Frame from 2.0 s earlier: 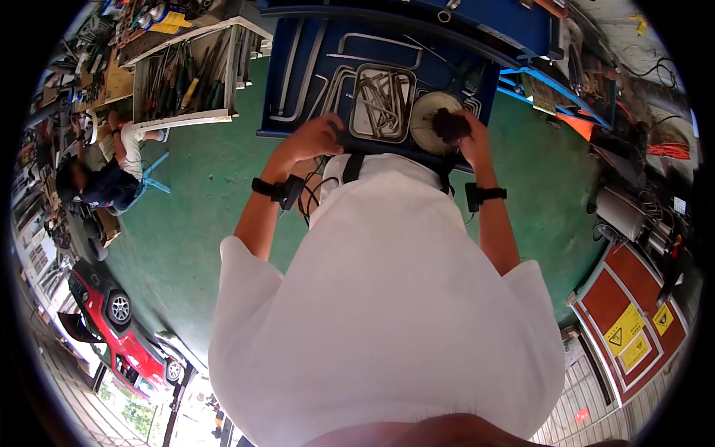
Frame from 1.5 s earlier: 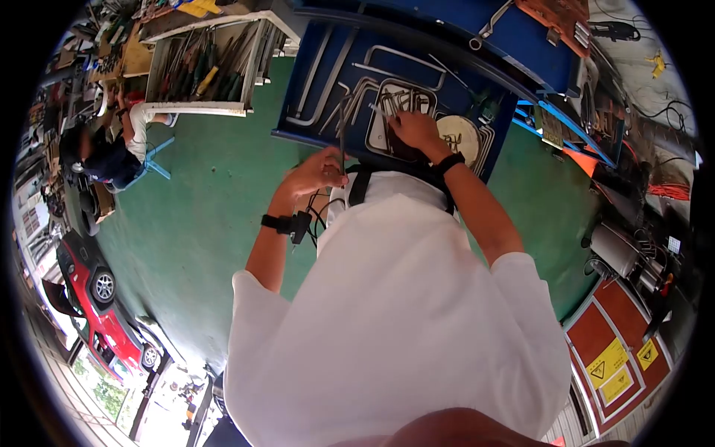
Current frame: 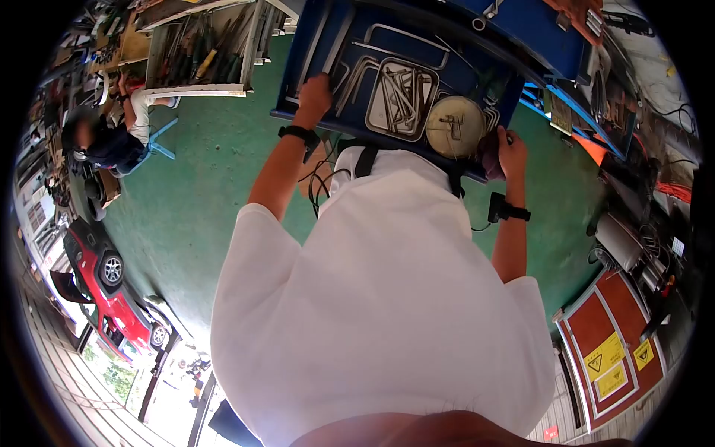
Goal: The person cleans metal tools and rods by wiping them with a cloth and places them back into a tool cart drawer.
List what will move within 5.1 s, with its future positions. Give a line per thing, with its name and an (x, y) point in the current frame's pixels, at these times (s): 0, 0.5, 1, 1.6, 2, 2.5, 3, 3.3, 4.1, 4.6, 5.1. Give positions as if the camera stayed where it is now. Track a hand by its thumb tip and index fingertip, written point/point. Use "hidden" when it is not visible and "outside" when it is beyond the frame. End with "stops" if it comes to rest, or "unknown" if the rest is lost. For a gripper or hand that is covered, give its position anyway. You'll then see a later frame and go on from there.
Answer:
dark maroon cloth: (490, 153) (493, 151) (464, 123) (328, 121) (343, 127) (345, 119) (345, 119) (345, 120) (402, 157) (453, 197) (505, 242)
left hand: (325, 89)/(325, 83) (325, 94)/(316, 93) (406, 148)/(407, 96) (327, 130)/(332, 108) (357, 143)/(363, 119) (348, 133)/(350, 107) (346, 131)/(349, 106) (345, 130)/(348, 106) (418, 170)/(420, 150) (462, 207)/(454, 182) (512, 246)/(503, 230)
right hand: (501, 126)/(502, 133) (501, 123)/(502, 130) (481, 106)/(481, 97) (505, 136)/(500, 128) (494, 121)/(498, 111) (453, 150)/(456, 148) (451, 146)/(454, 143) (489, 116)/(493, 114) (493, 115)/(496, 116) (498, 128)/(502, 120) (499, 130)/(503, 125)

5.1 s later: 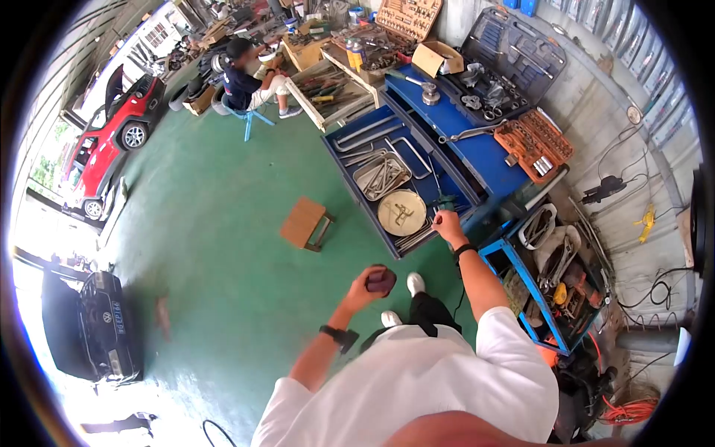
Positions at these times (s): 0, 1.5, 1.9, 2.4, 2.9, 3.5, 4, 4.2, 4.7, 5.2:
dark maroon cloth: (381, 282) (390, 274) (412, 280) (412, 273) (405, 271) (419, 291) (424, 300) (429, 286) (463, 258) (454, 232)
silver L-shaped hex key: (420, 232) (391, 268) (400, 265) (398, 256) (397, 247) hidden hidden hidden hidden hidden
left hand: (385, 292)/(384, 268) (408, 282)/(394, 265) (429, 283)/(417, 269) (407, 282)/(415, 257) (398, 230)/(401, 241) (429, 272)/(415, 279) (438, 278)/(426, 284) (423, 270)/(412, 279) (456, 256)/(440, 261) (453, 208)/(446, 209)
right hand: (431, 226)/(435, 223) (420, 293)/(410, 260) (414, 311)/(404, 275) (406, 292)/(396, 260) (418, 275)/(414, 264) (419, 293)/(415, 280) (422, 298)/(418, 288) (435, 290)/(429, 274) (465, 267)/(460, 242) (442, 247)/(445, 215)

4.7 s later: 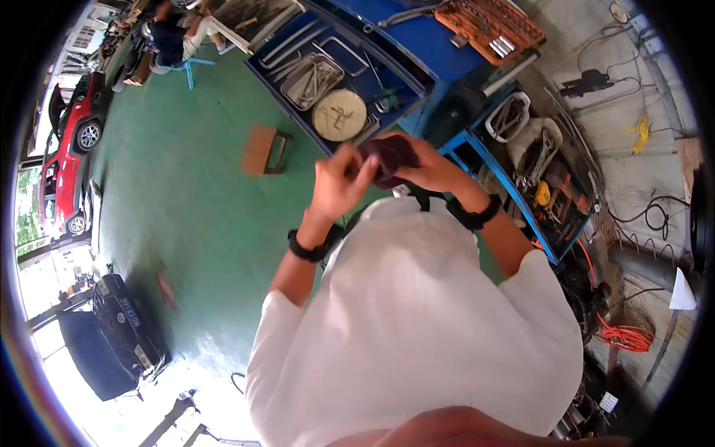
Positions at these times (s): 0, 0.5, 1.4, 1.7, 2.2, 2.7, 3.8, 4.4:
dark maroon cloth: (388, 160) (374, 130) (314, 106) (304, 111) (393, 104) (475, 123) (375, 132) (369, 130)
silver L-shaped hex key: hidden hidden (277, 101) (281, 98) (341, 120) (339, 134) (341, 106) (327, 104)
left hand: (373, 159)/(355, 168) (364, 101)/(357, 104) (269, 103)/(268, 98) (274, 100)/(274, 95) (320, 116)/(316, 115) (342, 132)/(337, 130) (340, 97)/(336, 82) (331, 98)/(330, 98)
right hand: (390, 172)/(382, 140) (362, 150)/(360, 111) (328, 109)/(314, 80) (306, 118)/(300, 93) (396, 99)/(396, 91) (491, 103)/(479, 89) (351, 123)/(354, 114) (349, 112)/(352, 112)

